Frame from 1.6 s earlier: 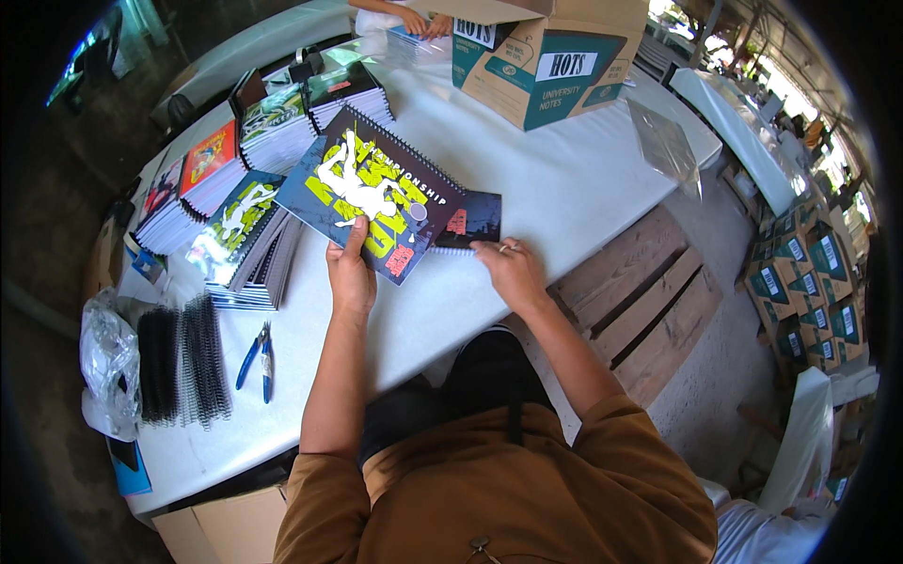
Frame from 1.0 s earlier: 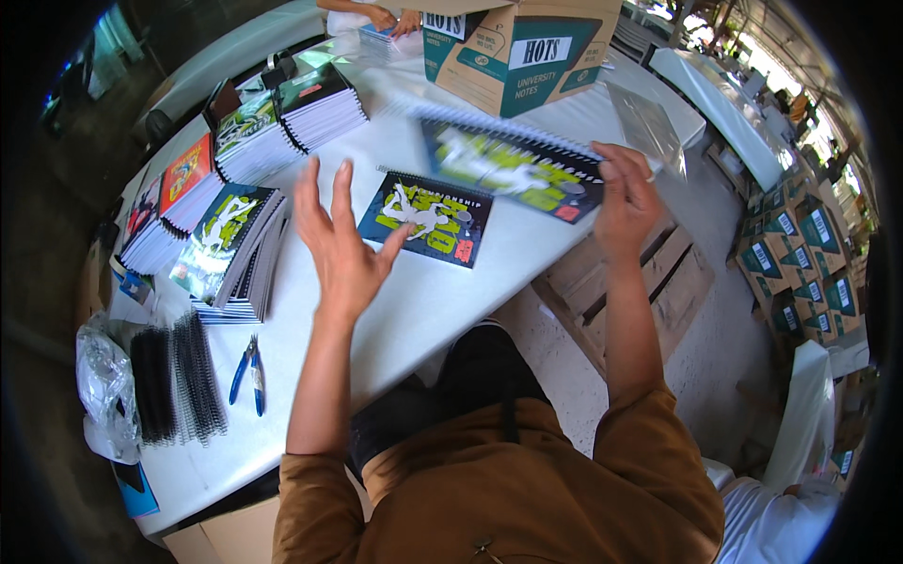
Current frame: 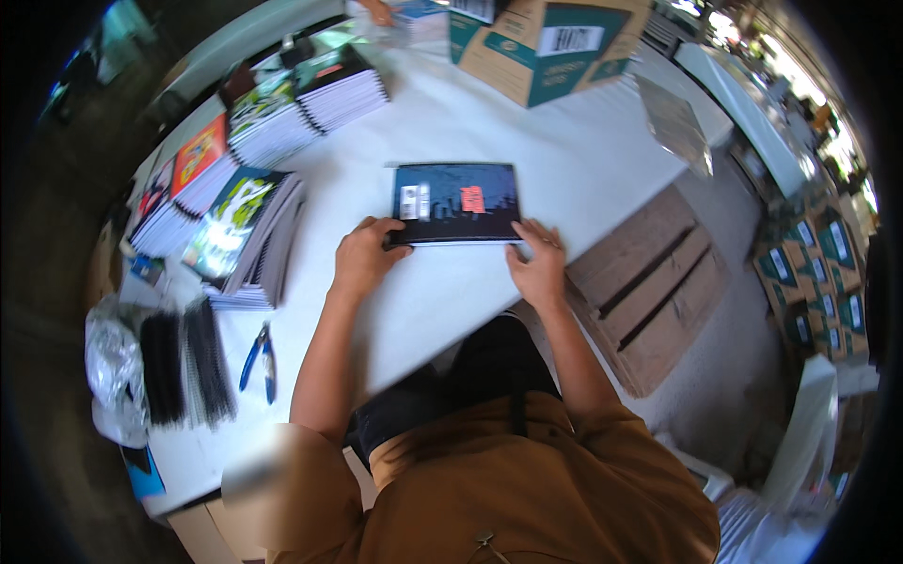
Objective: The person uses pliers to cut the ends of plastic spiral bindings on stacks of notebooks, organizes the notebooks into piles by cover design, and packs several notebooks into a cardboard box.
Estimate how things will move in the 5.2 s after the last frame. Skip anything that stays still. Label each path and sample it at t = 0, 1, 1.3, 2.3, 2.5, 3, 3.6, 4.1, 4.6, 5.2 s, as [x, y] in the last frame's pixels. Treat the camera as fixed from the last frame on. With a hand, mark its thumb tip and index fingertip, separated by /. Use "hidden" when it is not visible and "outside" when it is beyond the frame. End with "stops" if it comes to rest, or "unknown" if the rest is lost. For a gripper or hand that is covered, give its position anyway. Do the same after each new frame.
blue badminton-cover notebook: hidden [400, 294] [403, 295] [395, 274] [376, 313] [368, 292] [398, 301] [402, 309] [406, 321] [394, 336]
black plastic spiral coil: hidden hidden hidden hidden hidden [307, 294] [293, 301] [283, 309] [309, 320] [285, 322]
left hand: [403, 249]/[394, 224] [214, 324]/[196, 325] [178, 322]/[178, 314] [372, 363]/[371, 343] [322, 346]/[289, 320] [331, 328]/[324, 310] [285, 307]/[295, 323] [295, 306]/[283, 306] [303, 330]/[294, 309] [371, 376]/[293, 333]
right hand: [511, 249]/[518, 225] [459, 279]/[460, 264] [447, 289]/[438, 266] [369, 329]/[427, 253] [410, 328]/[383, 287] [421, 308]/[405, 278] [445, 290]/[428, 270] [454, 298]/[433, 280] [455, 314]/[428, 295] [446, 331]/[421, 315]

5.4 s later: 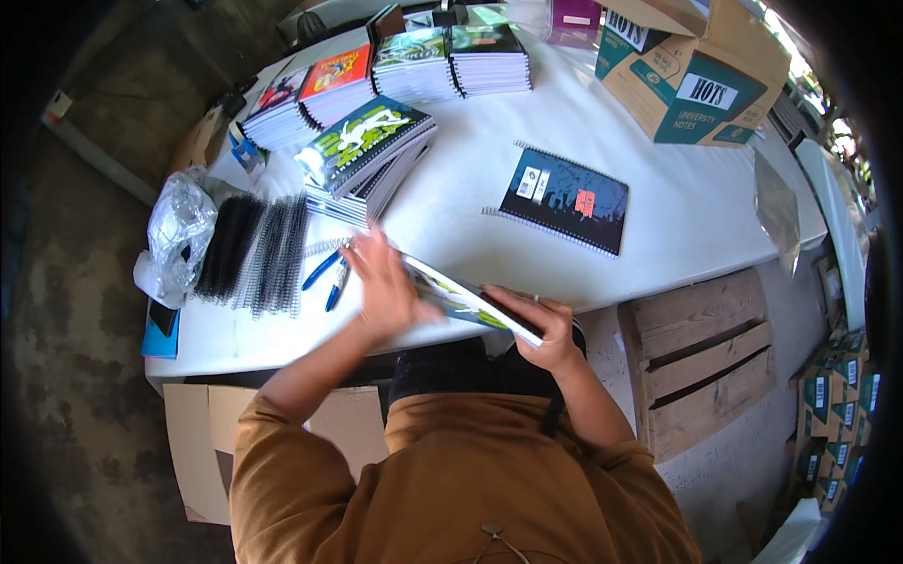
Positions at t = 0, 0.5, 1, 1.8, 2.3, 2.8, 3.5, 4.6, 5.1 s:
blue badminton-cover spiral notebook: [564, 199] [564, 199] [564, 199] [564, 199] [564, 199] [564, 199] [683, 155] [546, 280] [546, 280]
blue badminton-cover notebook: [463, 300] [464, 315] [463, 312] [452, 293] [448, 280] [443, 316] [425, 173] [598, 171] [535, 243]
black plastic spiral coil: [346, 245] [369, 270] [371, 273] [396, 266] [429, 256] [418, 302] [339, 161] [587, 218] [543, 199]
left hand: [440, 327]/[383, 258] [445, 338]/[385, 284] [451, 361]/[398, 317] [472, 365]/[453, 304] [510, 380]/[506, 293] [490, 327]/[491, 299] [374, 207]/[371, 196] [470, 176]/[448, 147] [472, 306]/[484, 266]
right hand: [510, 315]/[494, 290] [497, 330]/[492, 303] [493, 335]/[487, 306] [482, 322]/[468, 289] [475, 317]/[472, 277] [464, 322]/[456, 305] [713, 205]/[717, 200] [657, 242]/[683, 218] [558, 302]/[577, 284]

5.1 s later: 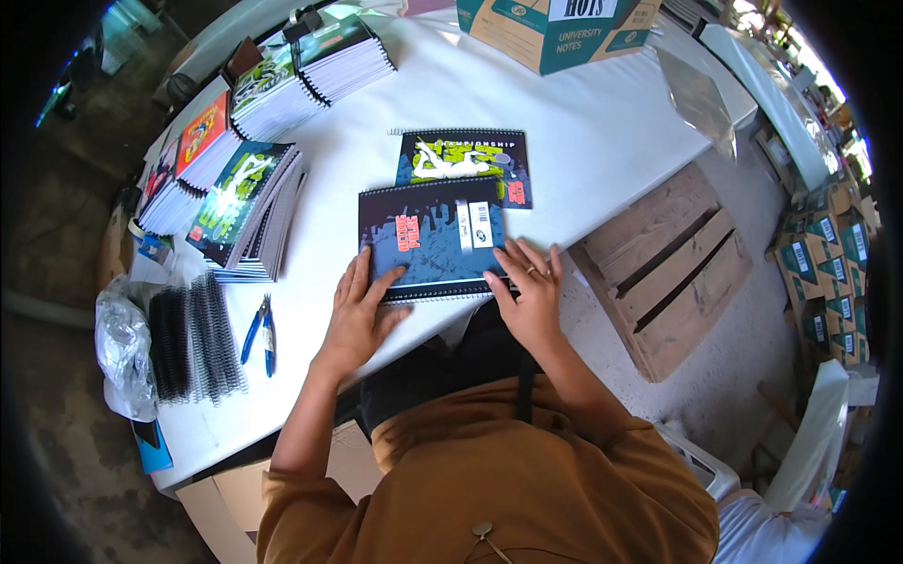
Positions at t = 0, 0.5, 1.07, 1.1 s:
blue badminton-cover spiral notebook: [464, 165] [474, 140] [454, 169] [451, 170]
blue badminton-cover notebook: [432, 235] [438, 215] stops
left hand: [400, 318]/[394, 274] [410, 286]/[403, 255] [413, 240]/[375, 191] [416, 243]/[380, 195]
right hand: [484, 281]/[498, 255] [509, 106]/[508, 90] [499, 236]/[490, 198] [499, 231]/[496, 191]

